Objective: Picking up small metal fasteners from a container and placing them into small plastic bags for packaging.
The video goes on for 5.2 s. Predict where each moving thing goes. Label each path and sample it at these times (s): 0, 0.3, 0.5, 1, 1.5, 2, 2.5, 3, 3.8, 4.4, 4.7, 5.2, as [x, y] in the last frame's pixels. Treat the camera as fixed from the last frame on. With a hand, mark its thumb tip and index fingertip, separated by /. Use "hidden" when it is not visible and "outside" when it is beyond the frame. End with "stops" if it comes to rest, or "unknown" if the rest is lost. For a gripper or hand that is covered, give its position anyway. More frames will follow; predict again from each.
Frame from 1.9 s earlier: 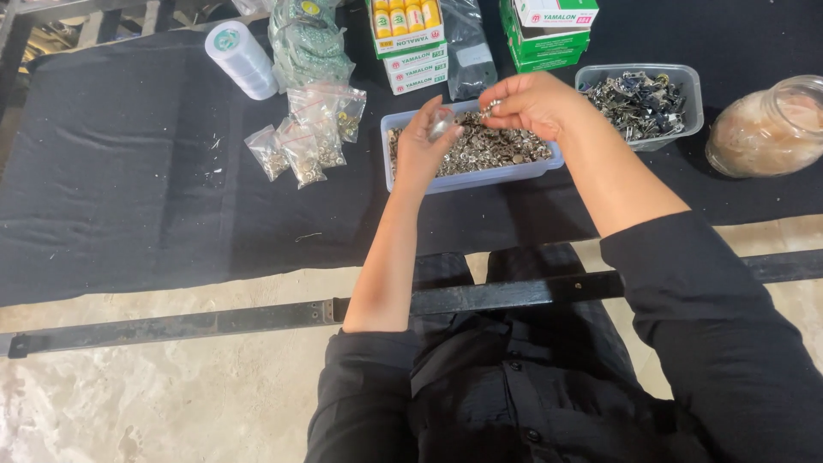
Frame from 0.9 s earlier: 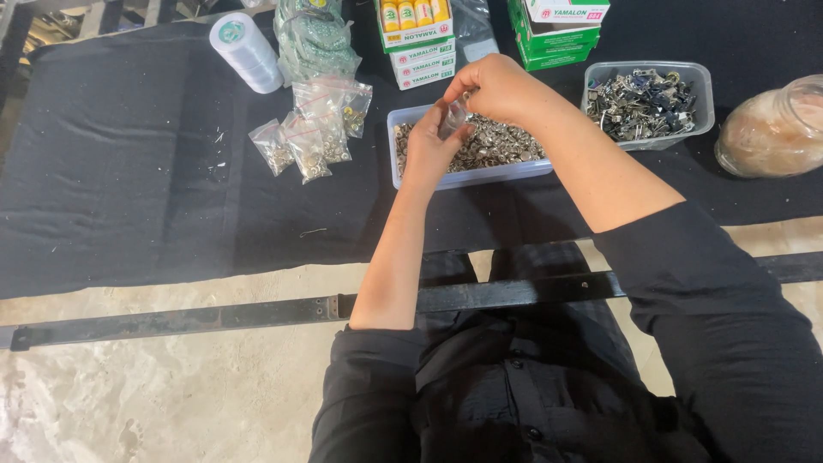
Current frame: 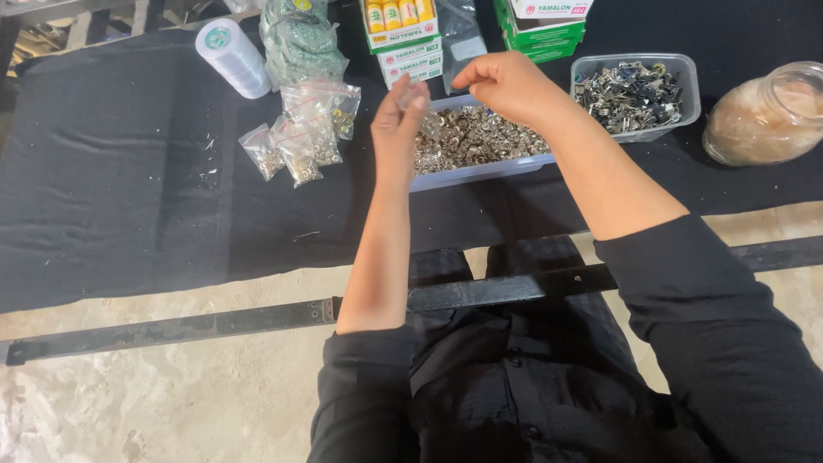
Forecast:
clear zip bag with red seal: [417, 113] [446, 133] [465, 164] [506, 180] [537, 157] [526, 219] [496, 197] [393, 217] [266, 146] [275, 148] stops
left hand: [421, 100]/[408, 75] [418, 105]/[440, 82] [436, 122]/[460, 97] [518, 235]/[523, 198] [490, 212]/[510, 205] [522, 236]/[536, 218] [514, 217]/[511, 201] [392, 221]/[397, 222] [260, 166]/[242, 155] [305, 178]/[251, 161] [425, 266]/[415, 227] [439, 273]/[430, 237]
right hand: [474, 87]/[455, 87] [474, 91]/[464, 89] [473, 123]/[473, 136] [520, 144]/[534, 155] [577, 117]/[578, 131] [516, 173]/[530, 182] [509, 171]/[510, 161] [488, 243]/[484, 231] [505, 270]/[500, 270] [506, 265]/[500, 266] [519, 252]/[511, 248] outside/[822, 81]

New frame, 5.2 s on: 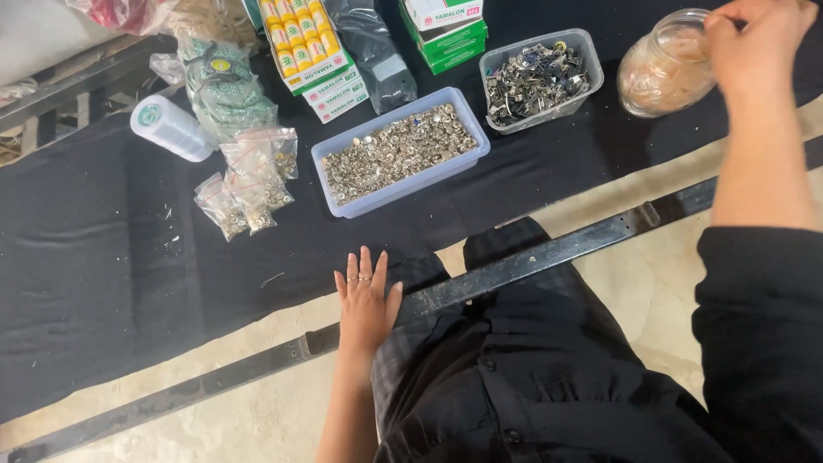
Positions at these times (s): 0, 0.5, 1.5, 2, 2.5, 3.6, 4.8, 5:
pale yellowish zip bag with red seal: hidden [690, 49] [475, 195] [449, 234] [450, 278] [425, 290] [387, 281] [389, 283]
left hand: [399, 286]/[383, 255] [399, 287]/[383, 255] [480, 242]/[456, 180] [458, 229]/[448, 225] [466, 284]/[461, 274] [440, 308]/[444, 275] [385, 276]/[386, 251] [385, 275]/[388, 252]
right hand: [709, 23]/[698, 25] [702, 40]/[709, 31] [517, 155]/[499, 156] [506, 202]/[508, 192] [466, 283]/[456, 278] [452, 275]/[430, 273] [347, 196]/[341, 197] [367, 180]/[368, 177]

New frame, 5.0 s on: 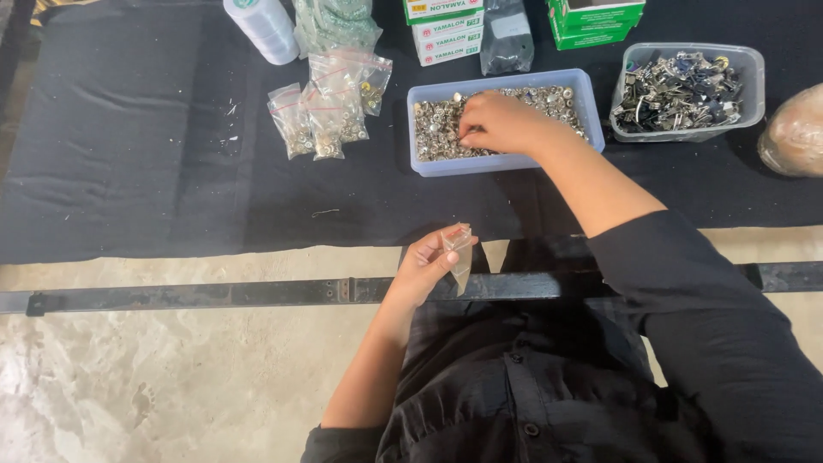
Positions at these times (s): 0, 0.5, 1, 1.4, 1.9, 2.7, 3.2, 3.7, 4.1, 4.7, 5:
pale yellowish zip bag with red seal: [458, 258] [461, 257] [457, 256] [456, 255] [457, 255] [431, 138] [463, 107] [475, 99] stops
pinch of silver metal fasteners: hidden hidden hidden hidden hidden [532, 125] [535, 107] [537, 91] [514, 74] [502, 75] [499, 75]
left hand: [459, 251]/[464, 226] [459, 254]/[468, 231] [454, 252]/[463, 228] [454, 251]/[463, 228] [453, 251]/[463, 228] [430, 134]/[420, 107] [483, 118]/[463, 88] [490, 109]/[475, 72] [492, 115]/[478, 84] stops
right hand: [464, 143]/[464, 140] [530, 139]/[519, 103] [526, 115]/[513, 107] [529, 147]/[510, 111] [546, 101]/[536, 98] [544, 141]/[526, 124] [533, 108]/[527, 97] [529, 99]/[525, 88] [507, 85]/[499, 72] [508, 94]/[487, 80] [503, 92]/[484, 79]

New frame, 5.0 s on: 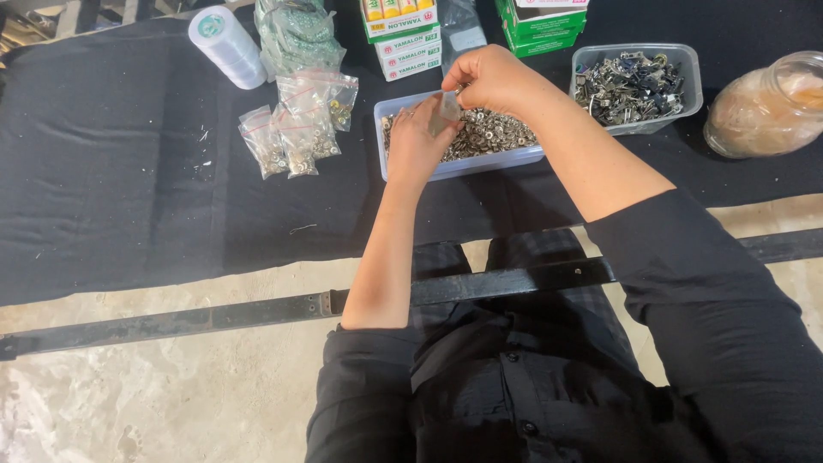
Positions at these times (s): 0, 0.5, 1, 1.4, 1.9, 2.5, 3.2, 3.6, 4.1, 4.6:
pale yellowish zip bag with red seal: [445, 112] [445, 113] [443, 116] [441, 117] [439, 115] [426, 109] [440, 116] stops
pinch of silver metal fasteners: hidden hidden hidden hidden hidden [492, 133] [488, 94] [461, 86] [461, 81] [456, 80]
left hand: [457, 124]/[443, 97] [460, 124]/[440, 97] [458, 127]/[440, 98] [461, 130]/[438, 102] [457, 126]/[437, 97] [442, 113]/[420, 88] [454, 126]/[436, 96] stops
right hand: [464, 104]/[445, 93] [457, 91]/[442, 89] [406, 332]/[373, 320] [421, 282]/[407, 273] [489, 111]/[477, 97] [498, 139]/[484, 133] [483, 102]/[472, 90] [457, 96]/[448, 87] [460, 101]/[441, 89] [460, 99]/[436, 92]

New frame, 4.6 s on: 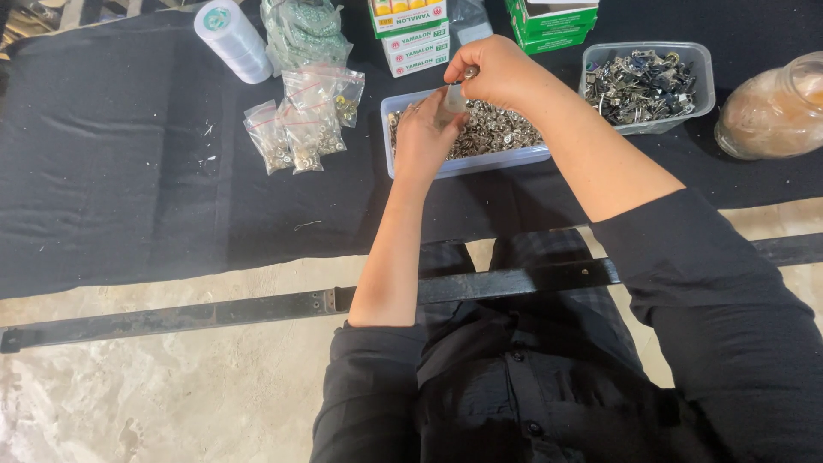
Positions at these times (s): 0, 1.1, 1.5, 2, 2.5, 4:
pale yellowish zip bag with red seal: [450, 105] [449, 106] [435, 102] [435, 116] [468, 126] [471, 132]
left hand: [464, 116]/[450, 90] [463, 114]/[443, 89] [442, 101]/[436, 85] [407, 95]/[428, 85] [485, 143]/[488, 127] [472, 140]/[483, 135]
right hand: [472, 93]/[447, 85] [467, 80]/[438, 83] [499, 127]/[486, 111] [475, 108]/[473, 115] [470, 102]/[483, 99] [500, 116]/[493, 106]

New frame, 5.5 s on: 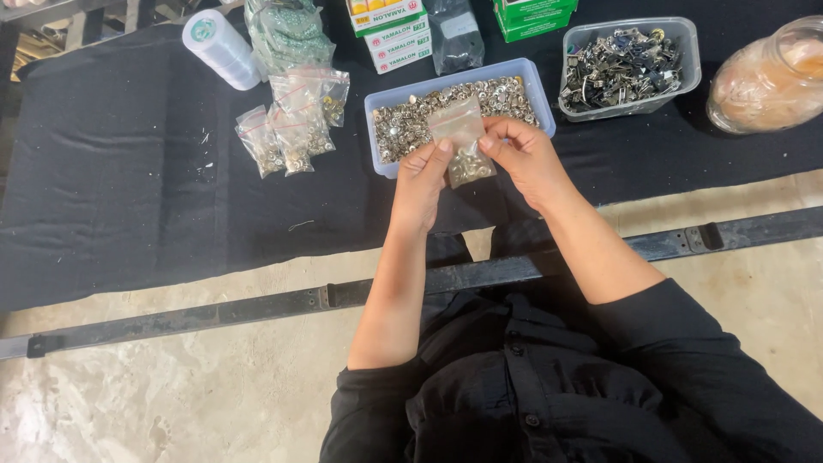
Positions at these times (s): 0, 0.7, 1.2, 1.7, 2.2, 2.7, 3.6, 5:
pale yellowish zip bag with red seal: [462, 144] [301, 172] [315, 142] [314, 135] stops
amber-tinted zip bag: hidden hidden hidden hidden hidden [811, 55] [536, 155] [482, 168]
left hand: [451, 141]/[463, 135] [300, 169]/[305, 167] [298, 140]/[279, 119] [362, 188]/[346, 166] [366, 189]/[352, 166] [367, 186]/[354, 161] [525, 184]/[509, 135] [471, 181]/[493, 171]
right hand: [478, 139]/[484, 145] [495, 220]/[492, 214] [499, 219]/[494, 215] [497, 223]/[490, 220] [588, 149]/[593, 156] [806, 50]/[813, 47] [565, 124]/[570, 120] [497, 206]/[491, 208]

